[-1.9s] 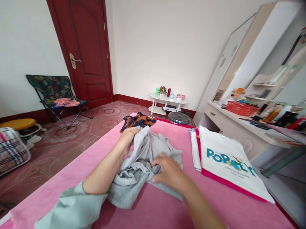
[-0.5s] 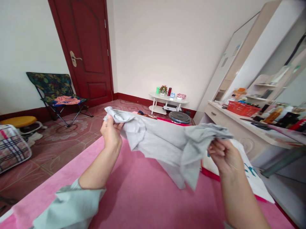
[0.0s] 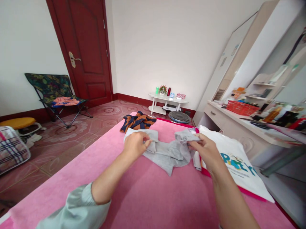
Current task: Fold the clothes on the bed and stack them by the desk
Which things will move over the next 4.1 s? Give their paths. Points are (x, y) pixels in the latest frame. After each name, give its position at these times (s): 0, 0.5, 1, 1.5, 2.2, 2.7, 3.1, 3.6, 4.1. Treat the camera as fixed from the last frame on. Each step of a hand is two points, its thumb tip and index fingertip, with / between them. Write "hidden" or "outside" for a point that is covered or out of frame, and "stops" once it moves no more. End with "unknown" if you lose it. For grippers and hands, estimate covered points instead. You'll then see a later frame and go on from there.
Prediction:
light grey shirt: (166, 150) (165, 161) (146, 100) (135, 121) stops
white Popeye T-shirt: (233, 164) (233, 164) (233, 164) (233, 164) (177, 141) (151, 155) (143, 150) (149, 180) (169, 163)
left hand: (152, 142)/(151, 139) (156, 164)/(156, 164) (137, 96)/(138, 93) (121, 149)/(128, 149) (153, 143)/(152, 133) (136, 136)/(134, 135) unknown
right hand: (187, 140)/(188, 138) (224, 129)/(227, 124) (231, 134)/(239, 130) (220, 154)/(225, 156) (155, 159)/(155, 162) (176, 153)/(175, 152) (200, 149)/(201, 154) (164, 180)/(167, 174) (216, 136)/(219, 140)

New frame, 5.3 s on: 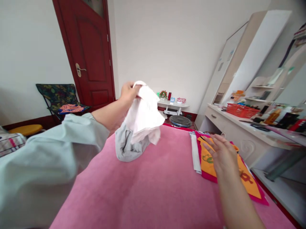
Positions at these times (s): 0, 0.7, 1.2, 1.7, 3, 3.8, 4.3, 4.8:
white Popeye T-shirt: (144, 114) (122, 132) (138, 107) (131, 136) stops
orange shirt with black trim: (213, 160) (213, 160) (213, 160) (213, 160) (161, 159) (160, 165) (154, 154) (143, 150)
left hand: (140, 86)/(139, 88) (126, 149)/(129, 145) (130, 85)/(129, 85) (116, 129)/(114, 126) (151, 169)/(153, 155) (137, 174)/(138, 159) (132, 135)/(133, 136) (113, 114)/(113, 116)
right hand: (212, 138)/(215, 136) (215, 157)/(220, 158) (218, 158)/(222, 159) (218, 158)/(222, 159) (175, 152)/(173, 148) (204, 142)/(205, 141) (192, 145)/(191, 141) (177, 162)/(177, 161)

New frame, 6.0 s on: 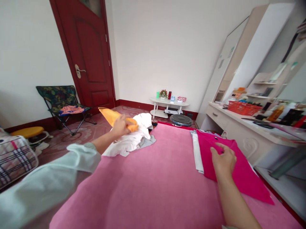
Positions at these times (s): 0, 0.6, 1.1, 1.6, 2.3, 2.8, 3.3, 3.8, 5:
orange shirt with black trim: (117, 119) (127, 130) (124, 132) stops
magenta buttoned shirt: (234, 167) (234, 167) (165, 149) (161, 160) (154, 155) (156, 159) (164, 155) (162, 175) (169, 144)
left hand: (130, 129)/(133, 124) (135, 148)/(137, 140) (156, 164)/(158, 151) (150, 184)/(156, 162) (118, 160)/(115, 159) (151, 159)/(159, 146) (150, 177)/(150, 179) (154, 159)/(162, 155) (129, 119)/(127, 118)
right hand: (213, 147)/(216, 144) (222, 155)/(226, 157) (172, 155)/(169, 152) (164, 162)/(166, 161) (196, 143)/(198, 142) (175, 166)/(173, 166) (224, 141)/(230, 142) (232, 149)/(241, 148) (226, 136)/(232, 136)

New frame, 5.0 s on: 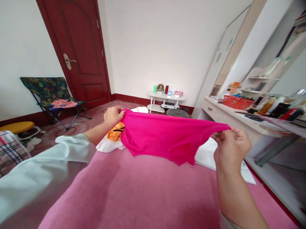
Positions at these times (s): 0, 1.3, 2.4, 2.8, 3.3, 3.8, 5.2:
magenta buttoned shirt: (165, 135) (163, 146) (89, 124) (116, 134) (123, 136) stops
white T-shirt with blue Chinese text: (208, 155) (208, 155) (208, 155) (208, 155) (208, 155) (202, 144) (174, 133)
left hand: (125, 112)/(123, 112) (145, 137)/(146, 136) (127, 132)/(130, 121) (127, 136)/(130, 127) (127, 136)/(129, 127) (127, 136)/(130, 127) (140, 124)/(142, 121)
right hand: (221, 127)/(226, 127) (179, 139)/(184, 129) unknown

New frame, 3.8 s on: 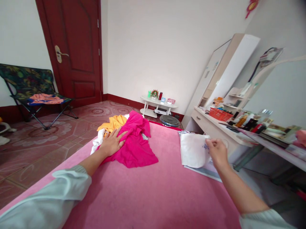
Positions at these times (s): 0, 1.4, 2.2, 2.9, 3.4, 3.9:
white T-shirt with blue Chinese text: (196, 151) (172, 139) (154, 171) (167, 176) (162, 183) (143, 159)
left hand: (124, 140)/(127, 132) (142, 130)/(143, 127) (150, 176)/(153, 177) (170, 223)/(168, 222) (149, 167)/(152, 153) (131, 111)/(126, 104)
right hand: (206, 142)/(207, 146) (210, 145)/(207, 140) (174, 159)/(174, 160) (176, 162)/(174, 159) (180, 167)/(180, 163) (181, 168)/(178, 163)

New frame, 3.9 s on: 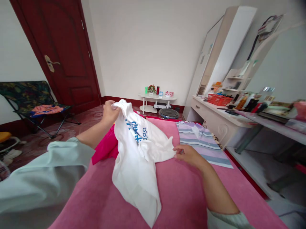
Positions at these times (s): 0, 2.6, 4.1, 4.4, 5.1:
white T-shirt with blue Chinese text: (139, 153) (142, 159) (174, 147) (143, 165) (112, 142)
left hand: (120, 108)/(114, 102) (142, 165)/(142, 153) (156, 176)/(142, 136) unknown
right hand: (176, 156)/(174, 152) (169, 141)/(170, 136) (158, 136)/(157, 127) (165, 135)/(161, 134) (173, 136)/(175, 133)

